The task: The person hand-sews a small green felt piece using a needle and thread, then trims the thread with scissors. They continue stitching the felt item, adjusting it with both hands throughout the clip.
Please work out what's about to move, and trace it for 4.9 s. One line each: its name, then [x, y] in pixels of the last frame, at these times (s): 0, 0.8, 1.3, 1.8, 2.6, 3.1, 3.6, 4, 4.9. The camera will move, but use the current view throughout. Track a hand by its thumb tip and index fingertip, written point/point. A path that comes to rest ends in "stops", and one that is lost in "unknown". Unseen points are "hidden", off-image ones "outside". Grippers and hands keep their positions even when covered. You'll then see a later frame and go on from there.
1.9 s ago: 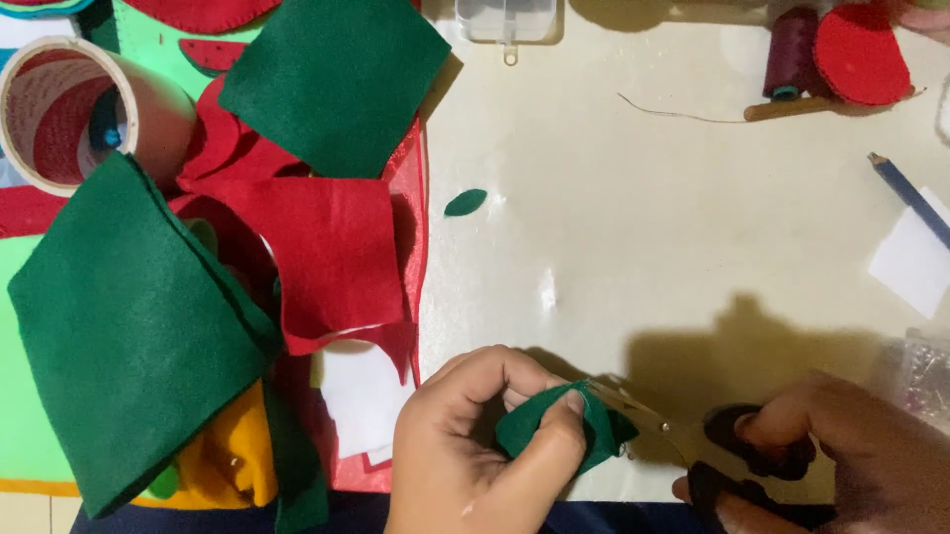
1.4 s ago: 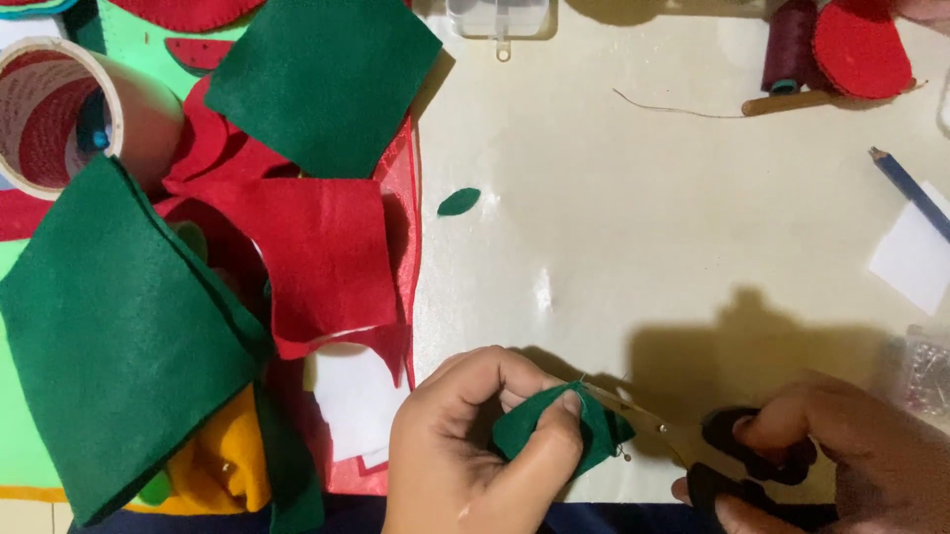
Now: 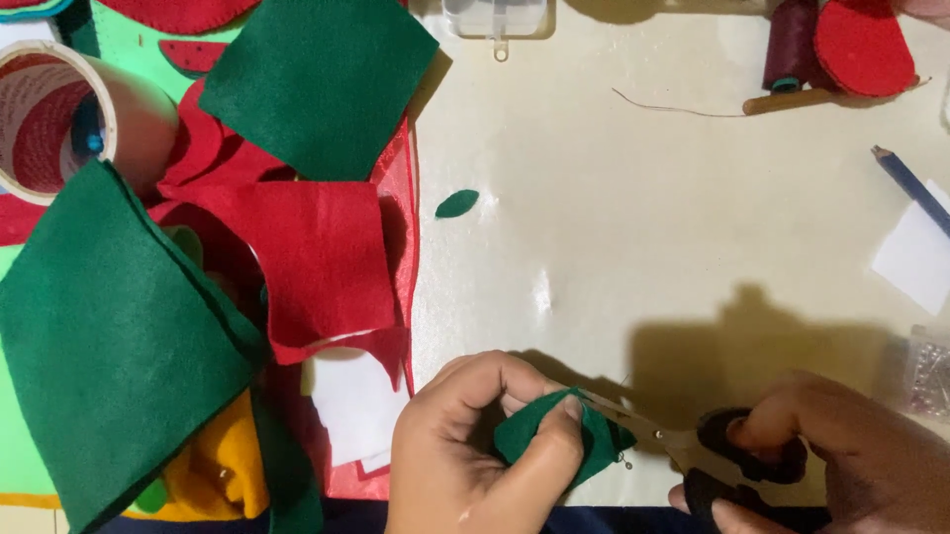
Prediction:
black-handled scissors: [689, 448] [690, 446] [744, 425] [768, 333] [809, 346] stops
pinned green felt piece: [582, 435] [584, 434] [585, 434] [584, 467] [574, 473] [558, 450] outside outside outside
sewing needle with thread: hidden hidden hidden hidden [682, 439] [773, 404] [784, 470] outside outside
left hand: [570, 410]/[558, 429] [571, 410]/[559, 430] [572, 409]/[568, 427] [561, 406]/[566, 398] [532, 431]/[538, 422] [520, 429]/[526, 417] [622, 497]/[635, 468] outside/[635, 533] outside
right hand: [700, 490]/[755, 476] [710, 491]/[758, 478] [741, 451]/[799, 429] [772, 364]/[827, 384] [747, 450]/[703, 452] [891, 406]/outside outside [768, 528]/outside outside/[739, 410]

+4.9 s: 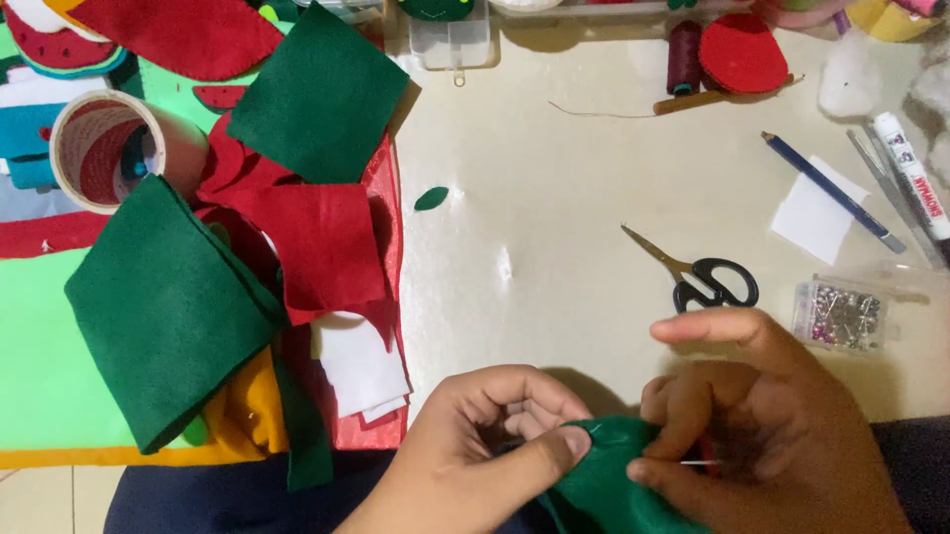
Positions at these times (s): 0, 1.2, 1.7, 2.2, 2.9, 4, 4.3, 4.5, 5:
pinned green felt piece: [612, 472] [614, 408] [610, 390] [595, 379] [628, 403] [617, 410] stops
sewing needle with thread: [695, 463] hidden hidden hidden [623, 478] [620, 487] stops
left hand: [588, 433]/[588, 433] [583, 460]/[552, 454] [588, 449]/[568, 443] [586, 436]/[569, 432] [610, 468]/[600, 452] [613, 483]/[593, 465] [612, 483]/[595, 462] [618, 484]/[595, 466] [615, 478]/[601, 460]
right hand: [629, 466]/[655, 336] [734, 438]/[834, 434] [846, 412]/[878, 423] [779, 510]/[763, 489] [635, 516]/[644, 490] [629, 494]/[639, 504] [632, 492]/[644, 505] [630, 490]/[644, 509] [637, 510]/[645, 506]

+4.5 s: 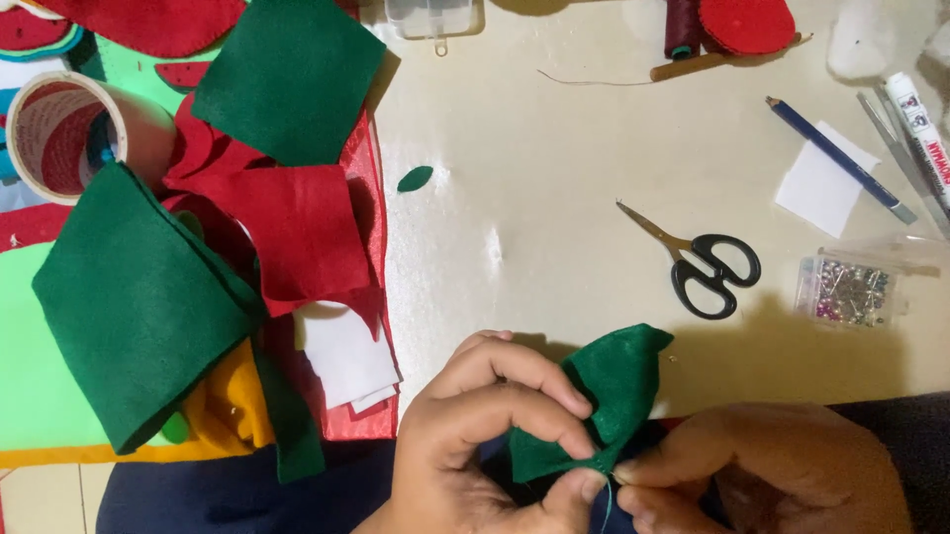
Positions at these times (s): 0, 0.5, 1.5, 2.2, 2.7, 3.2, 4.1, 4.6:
pinned green felt piece: [607, 395] [609, 394] [600, 393] [602, 389] [600, 387] [606, 392] [589, 383] [597, 387]
sewing needle with thread: [610, 473] [611, 474] [606, 469] [603, 462] [604, 462] [607, 461] [591, 452] [626, 464]
left hand: [605, 476]/[582, 456] [602, 471]/[588, 450] [591, 463]/[583, 449] [589, 451]/[575, 444] [586, 449]/[573, 439] [589, 453]/[578, 442] [567, 439]/[558, 430] [609, 452]/[590, 439]
right hand: [621, 478]/[636, 496] [628, 498]/[637, 493] [617, 481]/[633, 469] [612, 474]/[621, 466] [622, 486]/[625, 460] [616, 482]/[627, 467] [629, 500]/[665, 439] [652, 455]/[631, 388]

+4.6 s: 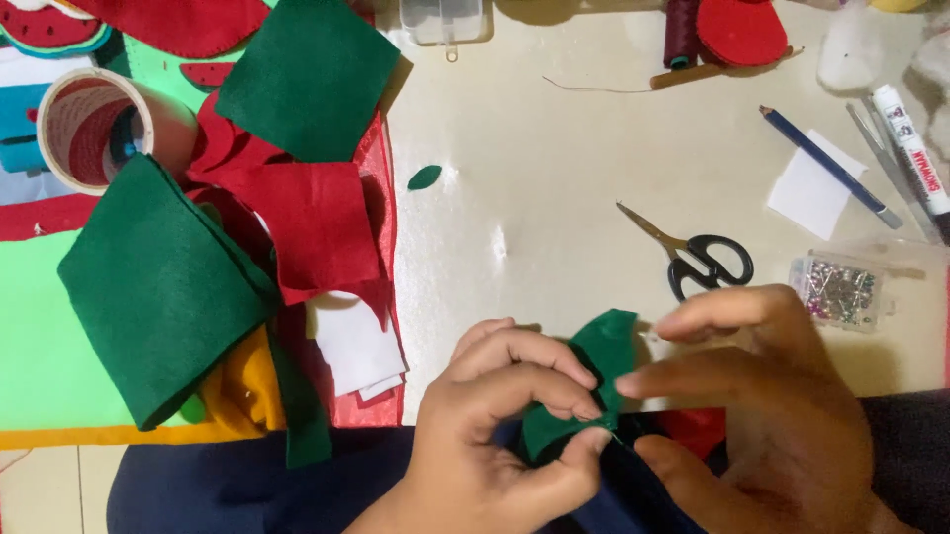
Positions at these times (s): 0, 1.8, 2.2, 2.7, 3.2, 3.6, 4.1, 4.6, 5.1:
pinned green felt piece: [597, 371] [619, 428] [611, 403] [611, 401] [604, 394] [603, 390] [609, 385] [604, 372] [597, 362]
sewing needle with thread: [623, 444] hidden [601, 434] [603, 431] [599, 427] [597, 426] [605, 426] [601, 421] [594, 413]
left hand: [607, 432]/[590, 418] [589, 407]/[582, 403] [588, 432]/[568, 419] [591, 434]/[570, 422] [584, 432]/[569, 425] [583, 433]/[567, 428] [586, 428]/[577, 429] [589, 419]/[578, 417] [579, 406]/[573, 398]

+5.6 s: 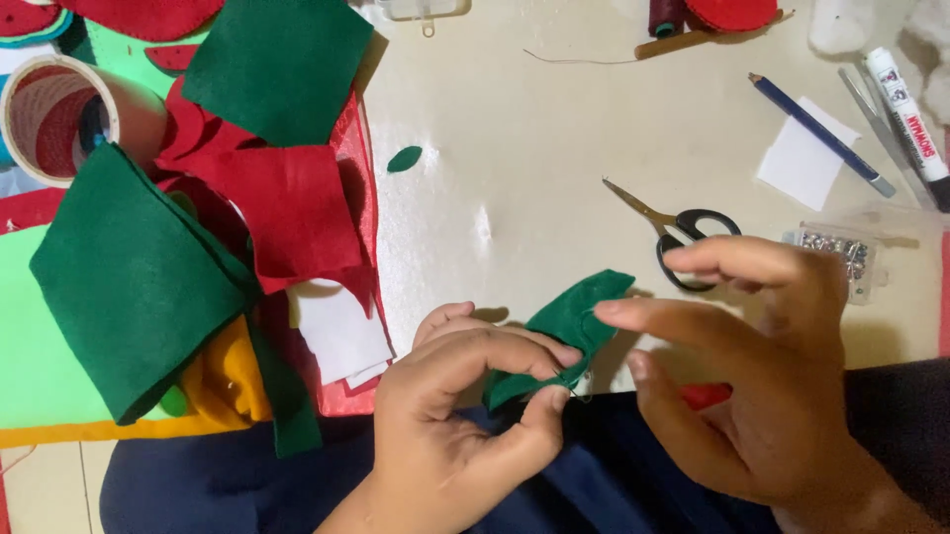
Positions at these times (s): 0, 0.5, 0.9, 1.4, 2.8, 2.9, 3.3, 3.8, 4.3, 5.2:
pinned green felt piece: [572, 332] [566, 334] [557, 323] [563, 344] [597, 379] [600, 379] [600, 381] [584, 362] stops
sewing needle with thread: [579, 395] [610, 400] [602, 387] [592, 372] [697, 387] [702, 383] [693, 370] [613, 380] [590, 381] [590, 382]
left hand: [568, 392]/[552, 385] [569, 392]/[555, 383] [559, 381]/[544, 374] [589, 402]/[577, 395] [586, 413]/[572, 415] [588, 415]/[573, 414] [587, 419]/[573, 417] [576, 411]/[551, 409] stops
right hand: [650, 354]/[607, 314] [654, 404]/[641, 423] [690, 438]/[674, 454] [620, 383]/[606, 396] [921, 288]/[905, 326] [908, 288]/[907, 328] [949, 317]/[910, 345] [661, 374]/[634, 372] [640, 386]/[617, 368] [641, 378]/[620, 369]

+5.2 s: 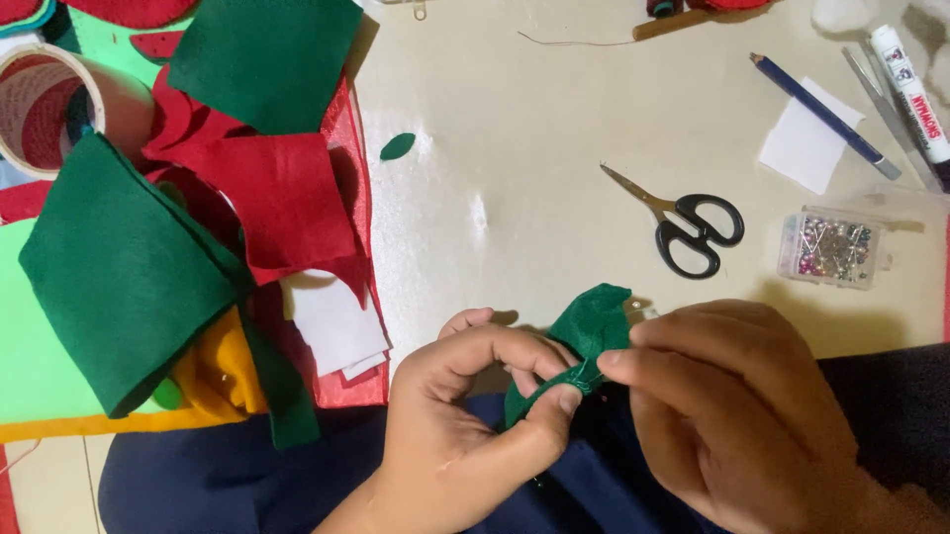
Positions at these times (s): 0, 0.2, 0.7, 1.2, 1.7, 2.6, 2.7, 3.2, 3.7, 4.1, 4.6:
pinned green felt piece: [579, 347] [580, 346] [577, 343] [561, 327] [573, 337] [579, 339] [580, 340] [582, 343] [583, 345] [585, 345] [580, 331]
sewing needle with thread: [588, 369] [586, 370] [582, 373] [582, 364] [653, 374] [660, 347] [638, 349] [590, 370] stops
left hand: [577, 399]/[552, 397] [578, 399]/[556, 396] [576, 398]/[554, 393] [573, 383]/[558, 376] stops
right hand: [640, 365]/[619, 356] [633, 378]/[609, 368] [635, 376]/[600, 370] [624, 388]/[597, 391] [914, 358]/[901, 401] [771, 372]/[768, 411] [689, 397]/[655, 384] [626, 363]/[615, 358] [610, 360]/[629, 387] [630, 365]/[605, 369] [617, 377]/[583, 348]

